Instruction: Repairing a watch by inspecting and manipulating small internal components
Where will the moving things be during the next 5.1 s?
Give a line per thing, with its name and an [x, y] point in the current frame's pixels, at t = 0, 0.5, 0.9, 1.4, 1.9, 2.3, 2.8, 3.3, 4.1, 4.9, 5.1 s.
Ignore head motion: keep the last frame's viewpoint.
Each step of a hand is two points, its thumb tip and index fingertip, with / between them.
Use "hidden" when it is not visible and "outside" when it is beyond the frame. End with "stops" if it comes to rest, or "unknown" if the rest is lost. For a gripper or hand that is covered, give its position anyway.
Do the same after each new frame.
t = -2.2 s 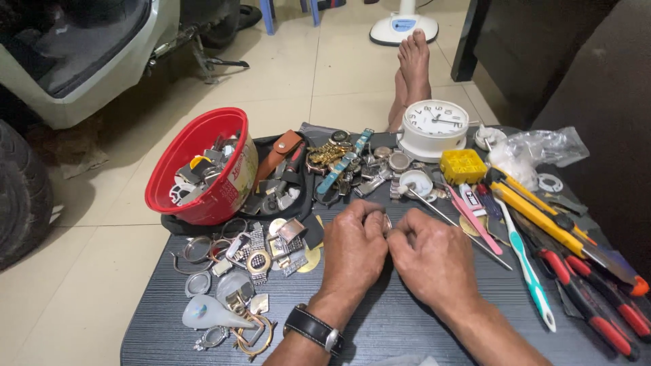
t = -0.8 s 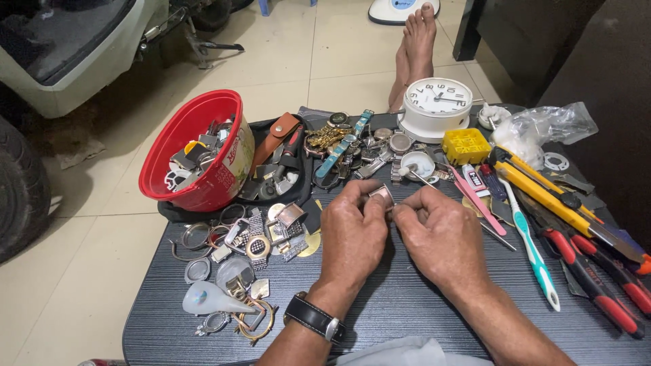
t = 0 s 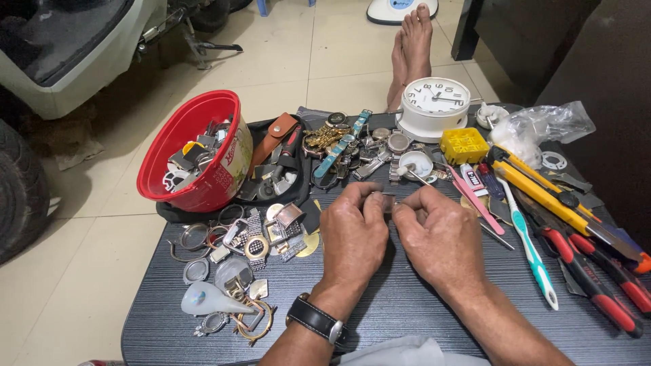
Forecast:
left hand: [378, 197]/[384, 189] [379, 202]/[384, 197] [372, 197]/[385, 186] [385, 212]/[396, 190] [383, 204]/[394, 192] [385, 205]/[396, 198] [382, 208]/[395, 200] [380, 210]/[395, 199] [375, 202]/[384, 187] [374, 203]/[392, 195] [375, 205]/[385, 196]

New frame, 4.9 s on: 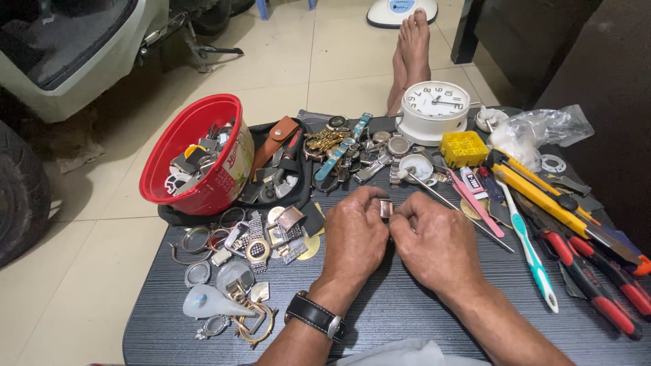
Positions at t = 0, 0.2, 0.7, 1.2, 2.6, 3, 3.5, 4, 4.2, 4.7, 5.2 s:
left hand: [374, 205]/[391, 197] [374, 206]/[384, 198] [375, 206]/[384, 196] [375, 205]/[385, 197] [377, 206]/[385, 192] [378, 205]/[376, 184] [376, 204]/[382, 199] [382, 210]/[384, 200] stops
right hand: [397, 223]/[397, 227] [400, 223]/[401, 230] [399, 225]/[400, 232] [400, 219]/[402, 228] [401, 215]/[399, 216] [398, 215]/[397, 211] [401, 212]/[399, 217] [400, 217]/[399, 221] stops

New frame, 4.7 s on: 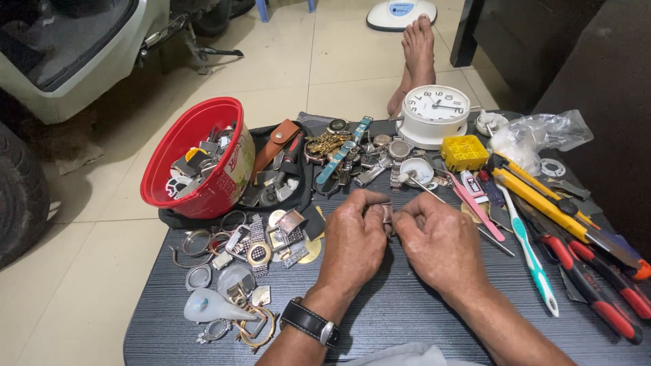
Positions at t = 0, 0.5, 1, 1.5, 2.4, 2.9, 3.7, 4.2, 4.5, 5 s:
small rectangular metal watch part: [387, 211] [386, 211] [389, 209] [383, 203] [382, 200] [383, 200] [391, 202] [400, 212] [399, 209] [394, 206]
left hand: [376, 210]/[389, 202] [375, 208]/[390, 203] [378, 210]/[391, 205] [381, 209]/[384, 196] [382, 208]/[390, 202] [381, 207]/[392, 201] [388, 215]/[402, 201] [386, 223]/[411, 211] [394, 220]/[406, 208] [389, 218]/[391, 209]
right hand: [401, 222]/[402, 228] [401, 224]/[400, 229] [398, 225]/[398, 231] [409, 210]/[408, 212] [404, 211]/[402, 219] [397, 212]/[395, 222] [420, 201]/[418, 207] [417, 205]/[417, 206] [418, 205]/[418, 203] [411, 217]/[409, 218]

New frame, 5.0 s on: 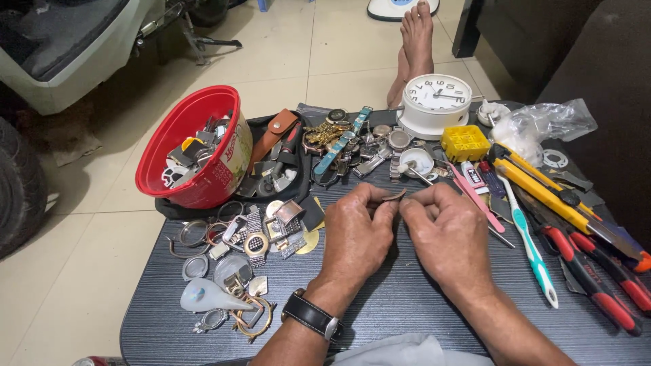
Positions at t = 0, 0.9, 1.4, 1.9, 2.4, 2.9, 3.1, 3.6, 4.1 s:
small rectangular metal watch part: [394, 196] [379, 190] [344, 180] [267, 170] [360, 191] [384, 204] [381, 205] [387, 205] [376, 208]
black sandpaper piece with yellow backing: [311, 212] [311, 212] [312, 209] [312, 206] [389, 190] [395, 204] [393, 205] [399, 197] [387, 211]
left hand: [388, 208]/[390, 199] [380, 201]/[384, 201] [344, 188]/[351, 182] [270, 178]/[277, 172] [362, 198]/[371, 189] [380, 211]/[391, 209] [381, 212]/[389, 208] [384, 215]/[392, 207] [380, 216]/[385, 215]
right hand: [410, 208]/[408, 208] [404, 206]/[396, 192] [368, 210]/[367, 209] [321, 220]/[330, 219] [390, 196]/[407, 182] [399, 194]/[404, 182] [399, 193]/[403, 182] [405, 188]/[412, 180] [391, 201]/[399, 193]

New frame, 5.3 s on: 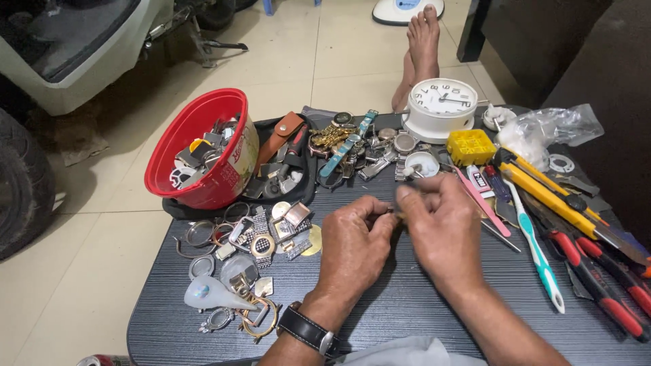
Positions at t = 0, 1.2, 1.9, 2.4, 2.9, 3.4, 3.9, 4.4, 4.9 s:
right hand: [406, 195]/[415, 189] [409, 188]/[421, 187] [403, 195]/[406, 185] [411, 193]/[414, 176] [416, 194]/[422, 179] [414, 186]/[416, 177] [398, 197]/[399, 186] [410, 193]/[412, 184] [403, 198]/[406, 191]

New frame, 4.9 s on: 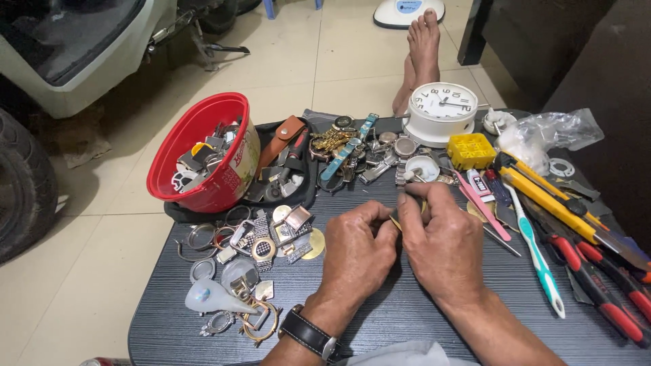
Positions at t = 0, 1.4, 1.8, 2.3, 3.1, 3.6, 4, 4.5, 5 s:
small rectangular metal watch part: [390, 218] [390, 203] [387, 194] [387, 199] [390, 199] stops
black sandpaper piece with yellow backing: [397, 217] [411, 212] [404, 227] [403, 225] [399, 222] [401, 222] [398, 225] stops
left hand: [389, 228]/[396, 226] [387, 216]/[397, 212] [378, 204]/[391, 210] [380, 208]/[396, 202] [380, 208]/[397, 205] [381, 209]/[397, 202] [381, 209]/[397, 202] [381, 209]/[395, 203] [381, 209]/[398, 207]
right hand: [405, 202]/[408, 195] [412, 189]/[412, 184] [397, 208]/[402, 194] [398, 199]/[405, 195] [402, 205]/[413, 199] [407, 206]/[413, 203] [404, 209]/[412, 207] [404, 209]/[415, 210] [402, 207]/[412, 206]

